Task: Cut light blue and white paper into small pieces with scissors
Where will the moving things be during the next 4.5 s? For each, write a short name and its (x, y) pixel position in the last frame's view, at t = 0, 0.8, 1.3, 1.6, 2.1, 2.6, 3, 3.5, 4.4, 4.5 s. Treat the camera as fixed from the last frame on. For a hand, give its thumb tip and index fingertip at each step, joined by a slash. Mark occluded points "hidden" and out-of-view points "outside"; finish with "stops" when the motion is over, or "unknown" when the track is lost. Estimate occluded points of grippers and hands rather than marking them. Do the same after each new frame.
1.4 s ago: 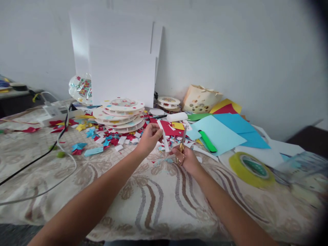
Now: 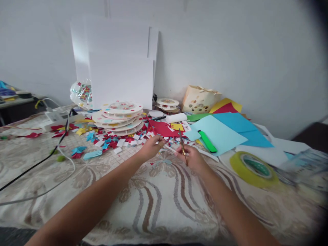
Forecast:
gold-handled scissors: (183, 150) (183, 147) (185, 149) (182, 151) (181, 150) (181, 151) (189, 148) (185, 152) (195, 144) (194, 143)
white paper strip: (171, 148) (173, 145) (173, 140) (175, 145) (173, 147) (173, 147) (174, 137) (175, 145) (175, 138) (174, 138)
left hand: (166, 141)/(164, 144) (161, 141)/(161, 141) (168, 150)/(170, 149) (168, 147)/(168, 141) (167, 146)/(168, 146) (166, 144)/(166, 146) (161, 138)/(161, 141) (167, 143)/(168, 141) (153, 141)/(159, 141) (157, 144)/(162, 145)
right hand: (175, 154)/(177, 154) (181, 150)/(181, 149) (183, 149)/(183, 147) (182, 152)/(180, 148) (182, 154)/(178, 151) (178, 154)/(178, 155) (181, 147)/(185, 147) (180, 150)/(180, 149) (184, 146)/(186, 145) (183, 146)/(185, 145)

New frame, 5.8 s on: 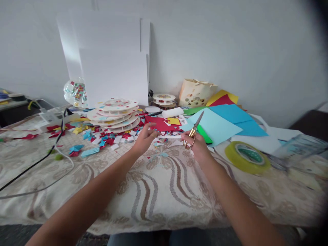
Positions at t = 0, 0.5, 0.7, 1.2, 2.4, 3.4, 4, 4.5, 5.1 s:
gold-handled scissors: (193, 131) (193, 132) (186, 133) (177, 137) (178, 140) (179, 141) (170, 144) (169, 143) (172, 141)
white paper strip: (169, 137) (170, 135) (167, 122) (162, 121) (162, 125) (163, 126) (162, 134) (160, 132) (157, 127)
second white paper strip: hidden hidden (190, 153) (184, 159) hidden hidden hidden hidden (183, 164)
left hand: (157, 133)/(157, 126) (161, 137)/(161, 137) (155, 130)/(155, 130) (149, 126)/(150, 123) (151, 128)/(151, 124) (152, 131)/(154, 127) (161, 135)/(161, 129) (158, 135)/(158, 131) (156, 130)/(159, 124)
right hand: (182, 135)/(183, 136) (183, 132)/(185, 136) (182, 131)/(180, 139) (169, 144)/(170, 145) (172, 144)/(173, 147) (173, 141)/(177, 150) (165, 147)/(171, 157) (165, 152)/(164, 149) (167, 145)/(165, 149)

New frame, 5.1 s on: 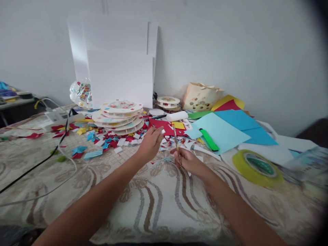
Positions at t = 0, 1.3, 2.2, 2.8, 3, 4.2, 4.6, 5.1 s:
gold-handled scissors: (177, 148) (174, 154) (179, 146) (183, 146) (185, 146) (180, 146) (173, 151) (174, 152)
white paper strip: (163, 132) (161, 143) (161, 143) (167, 149) (167, 148) (160, 138) (162, 142) (159, 139)
second white paper strip: (189, 173) (184, 178) (187, 171) (191, 165) (191, 164) (187, 170) (184, 176) (185, 175)
left hand: (162, 135)/(164, 129) (165, 141)/(165, 139) (166, 143)/(165, 137) (171, 154)/(172, 153) (171, 151)/(173, 148) (164, 137)/(157, 145) (167, 144)/(163, 134) (162, 139)/(163, 135)
right hand: (172, 152)/(170, 155) (169, 158)/(170, 161) (178, 145)/(175, 159) (187, 140)/(179, 152) (189, 139)/(178, 151) (174, 157)/(172, 156) (168, 161)/(171, 159) (170, 160)/(172, 160)

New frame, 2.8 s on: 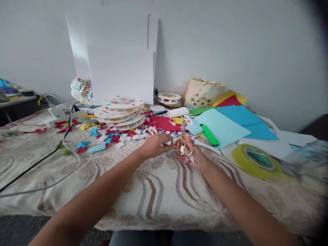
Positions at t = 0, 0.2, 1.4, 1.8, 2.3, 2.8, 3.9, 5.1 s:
gold-handled scissors: (183, 139) (186, 139) (180, 140) (174, 145) (175, 146) stops
white paper strip: (168, 143) (168, 141) (160, 132) (163, 136) (160, 133) (159, 135) stops
second white paper strip: (191, 158) (192, 156) (187, 163) (185, 168) (185, 168) (185, 172) hidden hidden
left hand: (172, 147)/(173, 146) (171, 145)/(174, 142) (164, 131)/(158, 139) (168, 138)/(163, 129) (163, 133)/(164, 130) (163, 133)/(164, 131) stops
right hand: (187, 134)/(179, 146) (189, 133)/(179, 145) (175, 150)/(173, 149) (169, 155)/(172, 153) (171, 154)/(173, 154) (170, 157)/(172, 157) (170, 153)/(173, 158) (168, 151)/(173, 159)

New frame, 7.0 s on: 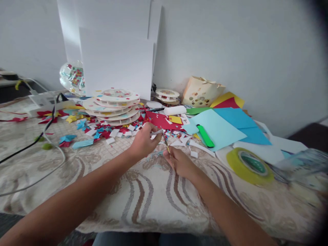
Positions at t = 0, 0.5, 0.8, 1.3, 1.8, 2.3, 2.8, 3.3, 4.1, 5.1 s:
left hand: (159, 135)/(155, 132) (157, 132)/(158, 131) (156, 133)/(159, 130) (160, 134)/(163, 133) (160, 135)/(163, 134) (159, 131)/(160, 129) (159, 133)/(162, 132) (159, 135)/(162, 134) (160, 134)/(162, 133) (158, 132)/(157, 129)

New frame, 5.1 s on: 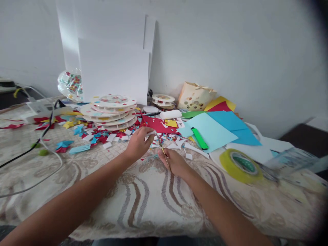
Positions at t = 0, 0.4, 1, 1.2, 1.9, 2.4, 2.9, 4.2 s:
left hand: (153, 136)/(153, 133) (154, 136)/(153, 128) (154, 137)/(153, 128) (153, 137)/(152, 127) (154, 138)/(154, 126) (153, 136)/(151, 124) (155, 137)/(153, 123) (155, 137)/(158, 124)

